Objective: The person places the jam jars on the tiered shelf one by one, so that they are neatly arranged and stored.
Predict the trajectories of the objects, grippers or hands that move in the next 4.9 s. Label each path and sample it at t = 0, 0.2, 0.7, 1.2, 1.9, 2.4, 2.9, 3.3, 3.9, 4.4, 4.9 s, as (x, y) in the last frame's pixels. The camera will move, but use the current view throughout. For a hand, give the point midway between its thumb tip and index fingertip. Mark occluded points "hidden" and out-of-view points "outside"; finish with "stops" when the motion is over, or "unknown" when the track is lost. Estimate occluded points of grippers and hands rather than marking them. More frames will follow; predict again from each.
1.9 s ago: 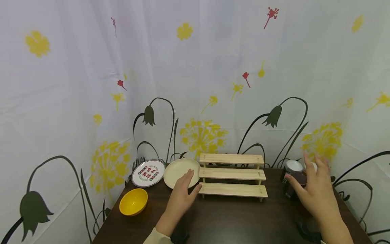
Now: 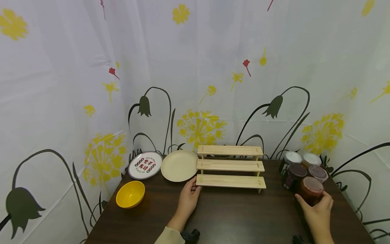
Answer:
red jam jar: (310, 191) (310, 191) (309, 191) (312, 191) (308, 191) (284, 185) (262, 166) (245, 157) (225, 144) (218, 142) (215, 141)
right hand: (300, 191) (300, 191) (298, 191) (297, 192) (292, 190) (272, 185) (251, 167) (234, 157) (215, 143) (207, 140) (207, 144)

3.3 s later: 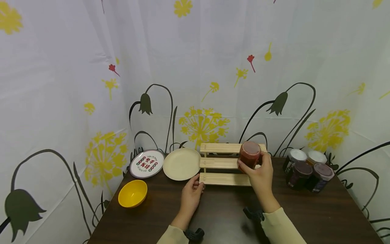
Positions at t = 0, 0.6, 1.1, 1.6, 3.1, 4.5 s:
red jam jar: (249, 155) (229, 142) (221, 140) (218, 139) stops
right hand: (238, 155) (218, 141) (210, 138) (209, 143) (220, 148) (322, 157)

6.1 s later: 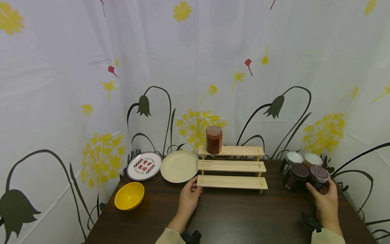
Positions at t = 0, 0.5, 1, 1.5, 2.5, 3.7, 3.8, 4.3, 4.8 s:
dark jam jar with purple lid and blue label: (317, 178) (317, 178) (318, 179) (324, 180) (337, 177) (286, 161) (275, 161) (255, 148) (248, 143)
right hand: (305, 177) (304, 177) (307, 178) (312, 178) (326, 174) (273, 160) (265, 160) (247, 148) (239, 143)

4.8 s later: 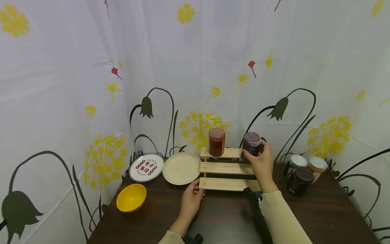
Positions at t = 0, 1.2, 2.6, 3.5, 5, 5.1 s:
right hand: (242, 145) (240, 145) (242, 146) (278, 158) (297, 174) (295, 174)

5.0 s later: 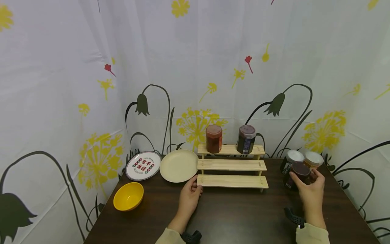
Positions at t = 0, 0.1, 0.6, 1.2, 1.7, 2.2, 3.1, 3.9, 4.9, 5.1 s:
dark maroon jam jar: (297, 176) (297, 176) (298, 176) (298, 175) (298, 175) (299, 176) (302, 172) (297, 170) (264, 165) (257, 164)
right hand: (294, 169) (292, 170) (288, 172) (286, 174) (286, 175) (286, 176) (287, 171) (282, 168) (251, 164) (244, 163)

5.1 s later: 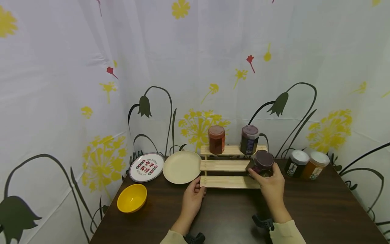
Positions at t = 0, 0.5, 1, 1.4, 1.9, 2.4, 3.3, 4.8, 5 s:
dark maroon jam jar: (261, 165) (247, 161) (241, 158) (241, 158) (233, 157) (228, 157) stops
right hand: (247, 164) (235, 161) (230, 161) (230, 161) (222, 159) (218, 160) (218, 162) (248, 157) (261, 155)

